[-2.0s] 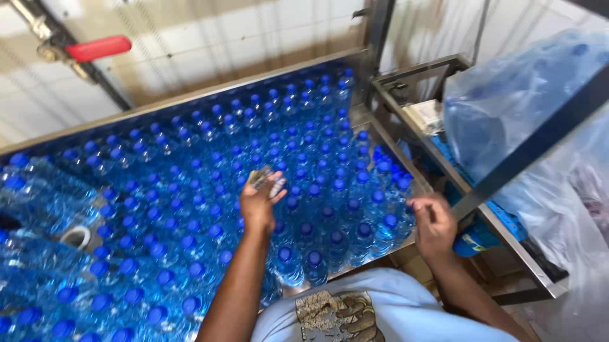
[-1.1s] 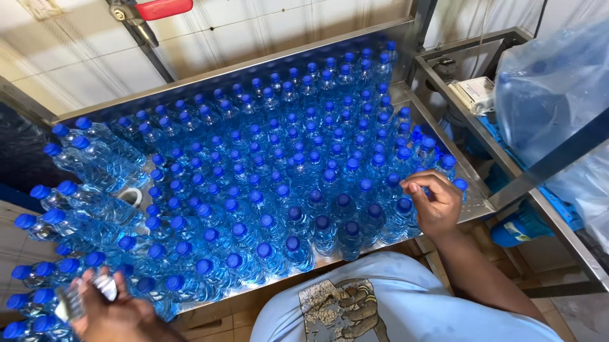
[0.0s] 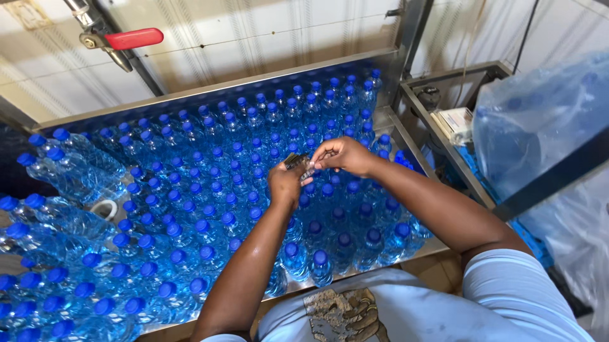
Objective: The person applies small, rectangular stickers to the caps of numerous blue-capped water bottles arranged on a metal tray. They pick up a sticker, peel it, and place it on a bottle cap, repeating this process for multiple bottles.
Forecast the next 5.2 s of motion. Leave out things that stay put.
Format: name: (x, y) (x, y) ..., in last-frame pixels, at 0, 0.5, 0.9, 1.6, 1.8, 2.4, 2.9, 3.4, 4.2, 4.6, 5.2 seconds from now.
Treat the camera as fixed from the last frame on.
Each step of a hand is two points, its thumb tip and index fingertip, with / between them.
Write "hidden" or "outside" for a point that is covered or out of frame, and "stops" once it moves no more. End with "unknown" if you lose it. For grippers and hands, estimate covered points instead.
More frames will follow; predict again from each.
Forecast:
stack of small clear printed seal stickers: (299, 165) (291, 167) (283, 168) (284, 165) (283, 165) (281, 164) (285, 167) (286, 166) stops
small clear seal sticker: (311, 165) (306, 166) (326, 159) hidden hidden hidden hidden hidden hidden hidden hidden
left hand: (309, 166)/(306, 161) (301, 167)/(300, 166) (296, 163)/(293, 162) (292, 163)/(293, 160) (289, 165)/(289, 159) (288, 157)/(284, 153) (294, 167)/(290, 161) (298, 168)/(293, 165) (290, 164)/(286, 160) (290, 162)/(287, 160) (289, 159)/(286, 154)
right hand: (309, 171)/(306, 162) (307, 163)/(304, 165) (321, 165)/(317, 160) (314, 191)/(303, 180) (316, 189)/(302, 181) (282, 168)/(282, 155) (291, 164)/(289, 162) (303, 166)/(296, 165) (304, 167)/(300, 153) (307, 167)/(303, 162) (292, 154)/(285, 151)

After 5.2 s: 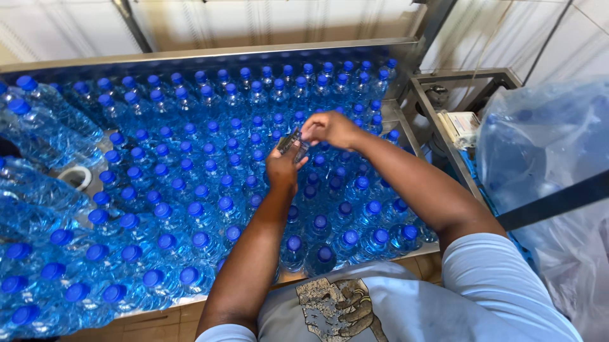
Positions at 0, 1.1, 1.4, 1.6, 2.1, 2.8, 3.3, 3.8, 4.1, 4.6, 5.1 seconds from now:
small clear seal sticker: hidden hidden hidden hidden hidden hidden hidden (307, 148) (301, 147) (342, 106) hidden
right hand: (304, 138)/(297, 133) (307, 179)/(305, 177) (311, 178)/(311, 177) (307, 178)/(303, 173) (308, 189)/(299, 175) (303, 154)/(301, 137) (299, 147)/(299, 141) (311, 142)/(306, 146) (313, 147)/(300, 144) (335, 101)/(333, 101) (322, 108)/(328, 102)

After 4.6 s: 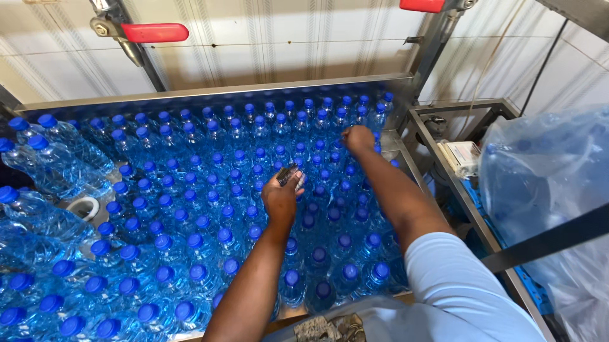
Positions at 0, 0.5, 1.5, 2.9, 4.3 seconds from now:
stack of small clear printed seal stickers: (289, 176) (289, 174) (251, 180) (245, 258) (229, 185)
left hand: (301, 173)/(295, 172) (299, 170)/(289, 167) (255, 186)/(252, 168) (256, 267)/(258, 253) (224, 171)/(233, 172)
right hand: (336, 136)/(334, 136) (324, 142)/(330, 137) (488, 284)/(462, 276) (257, 272)/(254, 264) (326, 132)/(328, 129)

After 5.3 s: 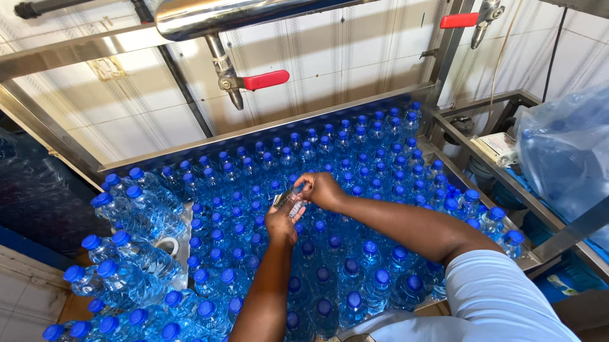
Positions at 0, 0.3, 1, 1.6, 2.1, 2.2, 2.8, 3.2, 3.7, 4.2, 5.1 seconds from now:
stack of small clear printed seal stickers: (288, 200) (286, 200) (285, 201) (289, 201) (295, 200) (293, 201) (294, 201) (294, 200) (291, 200) (293, 199) (307, 208)
small clear seal sticker: hidden (297, 197) (363, 164) hidden hidden hidden hidden hidden hidden hidden hidden
small clear seal sticker: hidden hidden hidden hidden hidden (304, 192) (364, 180) (356, 182) hidden hidden hidden
left hand: (296, 197)/(290, 193) (298, 199)/(290, 194) (293, 195)/(286, 191) (292, 195)/(289, 194) (302, 198)/(297, 192) (302, 198)/(296, 193) (305, 198)/(296, 191) (303, 196)/(293, 190) (302, 198)/(293, 192) (304, 196)/(295, 190) (317, 207)/(311, 196)
right hand: (292, 202)/(288, 189) (296, 201)/(293, 201) (355, 169)/(355, 166) (322, 179)/(331, 166) (300, 196)/(298, 197) (303, 192)/(301, 188) (359, 184)/(356, 186) (352, 193)/(351, 189) (353, 195)/(349, 194) (350, 193)/(342, 185) (314, 202)/(312, 201)

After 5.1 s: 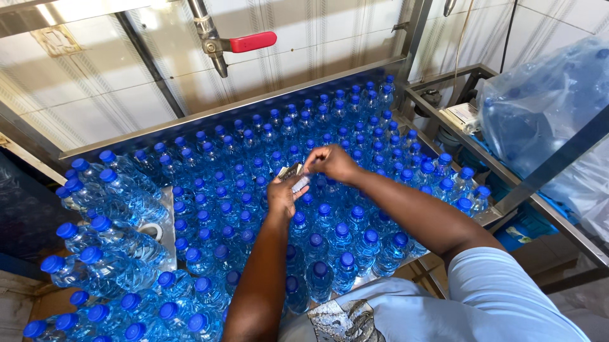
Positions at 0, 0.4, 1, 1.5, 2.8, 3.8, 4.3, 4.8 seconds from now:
stack of small clear printed seal stickers: (293, 178) (289, 177) (285, 174) (282, 174) (298, 175) (281, 174) (274, 174) (274, 176)
small clear seal sticker: (303, 173) (341, 163) hidden hidden hidden hidden hidden hidden
small clear seal sticker: hidden hidden hidden hidden (313, 172) (346, 137) (329, 142) hidden
left hand: (304, 176)/(296, 166) (299, 171)/(293, 166) (295, 170)/(287, 165) (293, 169)/(284, 165) (313, 170)/(303, 163) (294, 167)/(287, 162) (287, 164)/(281, 162) (285, 169)/(279, 165)
right hand: (301, 170)/(299, 169) (335, 166)/(336, 165) (339, 173)/(333, 169) (342, 194)/(325, 179) (295, 179)/(301, 164) (334, 139)/(336, 135) (322, 144)/(323, 140) (309, 168)/(317, 143)

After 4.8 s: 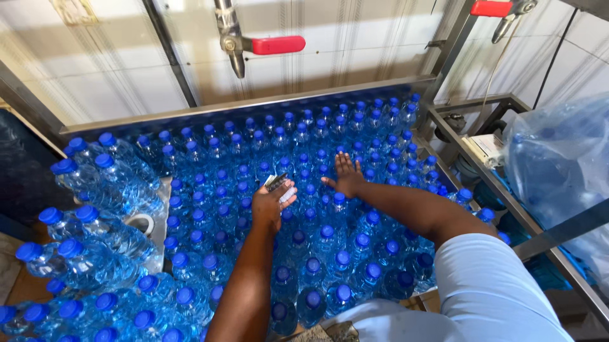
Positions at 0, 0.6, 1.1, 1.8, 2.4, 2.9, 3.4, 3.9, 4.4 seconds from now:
left hand: (293, 182)/(287, 176) (290, 183)/(284, 178) (287, 179)/(280, 174) (289, 175)/(284, 173) (300, 183)/(291, 172) (291, 187)/(288, 179) (281, 181)/(281, 179) (275, 185)/(278, 181) (285, 179)/(281, 176)
right hand: (317, 182)/(330, 157) (339, 179)/(350, 155) (363, 153)/(384, 130) (279, 194)/(279, 165) (288, 185)/(290, 180) (301, 182)/(288, 179) (340, 144)/(337, 141) (316, 158)/(331, 144) (278, 197)/(275, 177)

